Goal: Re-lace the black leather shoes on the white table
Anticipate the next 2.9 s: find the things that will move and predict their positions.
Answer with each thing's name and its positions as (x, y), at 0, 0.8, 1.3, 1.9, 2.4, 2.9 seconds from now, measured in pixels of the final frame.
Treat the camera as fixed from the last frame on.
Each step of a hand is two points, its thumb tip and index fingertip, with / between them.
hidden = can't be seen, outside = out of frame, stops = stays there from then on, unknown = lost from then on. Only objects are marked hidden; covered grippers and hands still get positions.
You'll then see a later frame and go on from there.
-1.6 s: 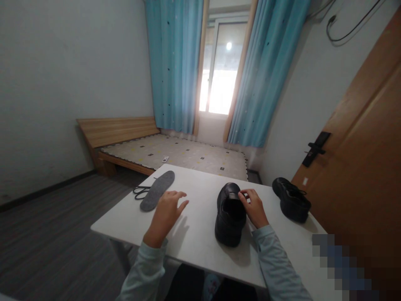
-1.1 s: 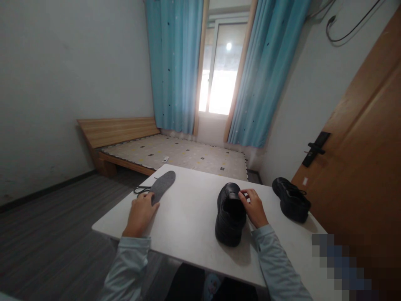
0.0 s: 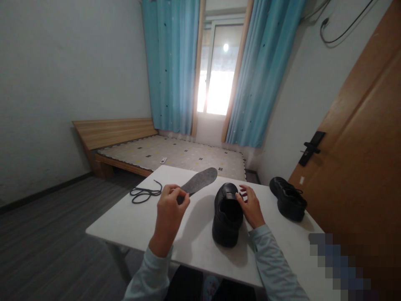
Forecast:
gray insole: (195, 183) (225, 201) (227, 213) (222, 228) (227, 233) (212, 234)
left hand: (186, 194)/(185, 197) (215, 222)/(215, 218) (224, 234)/(219, 217) (225, 183)/(236, 180) (226, 189)/(232, 187) (235, 196)/(242, 198)
right hand: (237, 193)/(238, 187) (241, 195)/(237, 191) (241, 197)/(236, 193) (239, 203)/(231, 200) (236, 205)/(232, 194) (239, 200)/(237, 198)

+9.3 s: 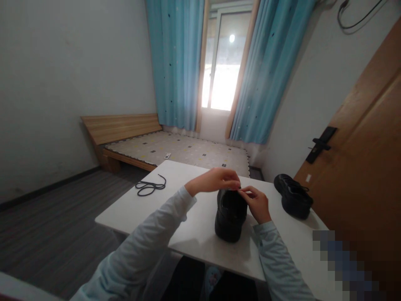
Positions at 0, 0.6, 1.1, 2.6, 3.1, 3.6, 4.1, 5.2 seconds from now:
black shoelace: (150, 186) (150, 186) (150, 188) (173, 202) (169, 203) stops
left hand: (240, 185)/(239, 186) (173, 176)/(170, 170) (171, 175)/(170, 172) (225, 183)/(222, 184) (223, 186)/(222, 186) (225, 185)/(225, 185) (219, 183)/(222, 183) (224, 185)/(222, 185)
right hand: (239, 191)/(240, 193) (239, 191)/(241, 193) (239, 191)/(241, 192) (236, 193)/(233, 193) (236, 192)/(231, 187) (225, 182)/(232, 188) (231, 190)/(232, 188) (227, 186)/(227, 186)

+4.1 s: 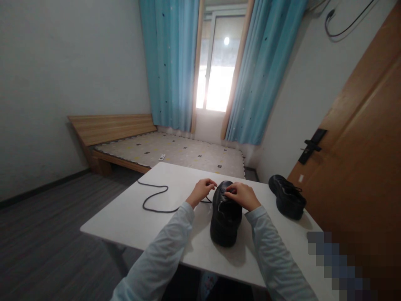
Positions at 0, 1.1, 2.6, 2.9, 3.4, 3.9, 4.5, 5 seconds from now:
left hand: (214, 186)/(217, 186) (219, 188)/(217, 188) (227, 187)/(228, 189) (226, 185)/(228, 189) (232, 186)/(232, 190) (241, 180)/(241, 181) (237, 190)/(238, 192) (237, 190)/(236, 191)
right hand: (226, 193)/(227, 191) (222, 189)/(222, 189) (229, 185)/(229, 188) (234, 183)/(235, 182) (241, 192)/(239, 189) stops

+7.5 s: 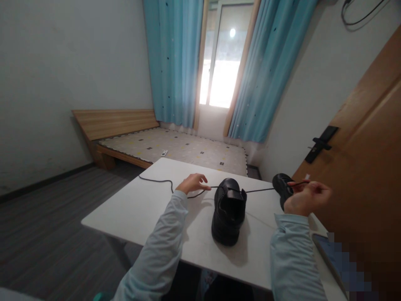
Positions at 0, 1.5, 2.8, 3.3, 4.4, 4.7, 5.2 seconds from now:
black shoelace: (212, 187) (204, 209) (244, 189) (241, 188) (223, 169) stops
left hand: (210, 189)/(207, 184) (200, 178)/(195, 177) (241, 185)/(240, 186) (239, 179)/(237, 181) (218, 162)/(217, 164) stops
right hand: (311, 182)/(316, 185) (265, 172)/(267, 175) (242, 179)/(242, 182) (242, 180)/(241, 176) (249, 185)/(249, 185) (258, 177)/(258, 177) (259, 175)/(260, 175)

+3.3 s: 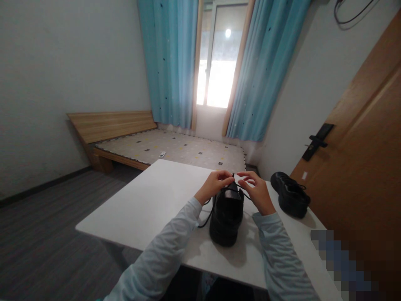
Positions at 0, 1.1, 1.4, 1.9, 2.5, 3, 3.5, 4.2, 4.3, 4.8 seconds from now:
black shoelace: (238, 188) (219, 170) (221, 169) (220, 167) (222, 163) (240, 144) (247, 138) (254, 138) (254, 138) (227, 157)
left hand: (235, 179)/(233, 181) (214, 162)/(213, 164) (215, 163)/(215, 165) (213, 162)/(213, 163) (213, 141)/(211, 142) (232, 112)/(230, 115) (244, 99)/(243, 101) (263, 91)/(261, 94) (260, 93)/(259, 95) (235, 124)/(230, 125)
right hand: (238, 179)/(238, 176) (246, 184)/(246, 185) (254, 176)/(255, 176) (255, 174)/(256, 175) (242, 186)/(243, 182) (249, 179)/(249, 181) (251, 176)/(249, 174) (232, 189)/(238, 174) stops

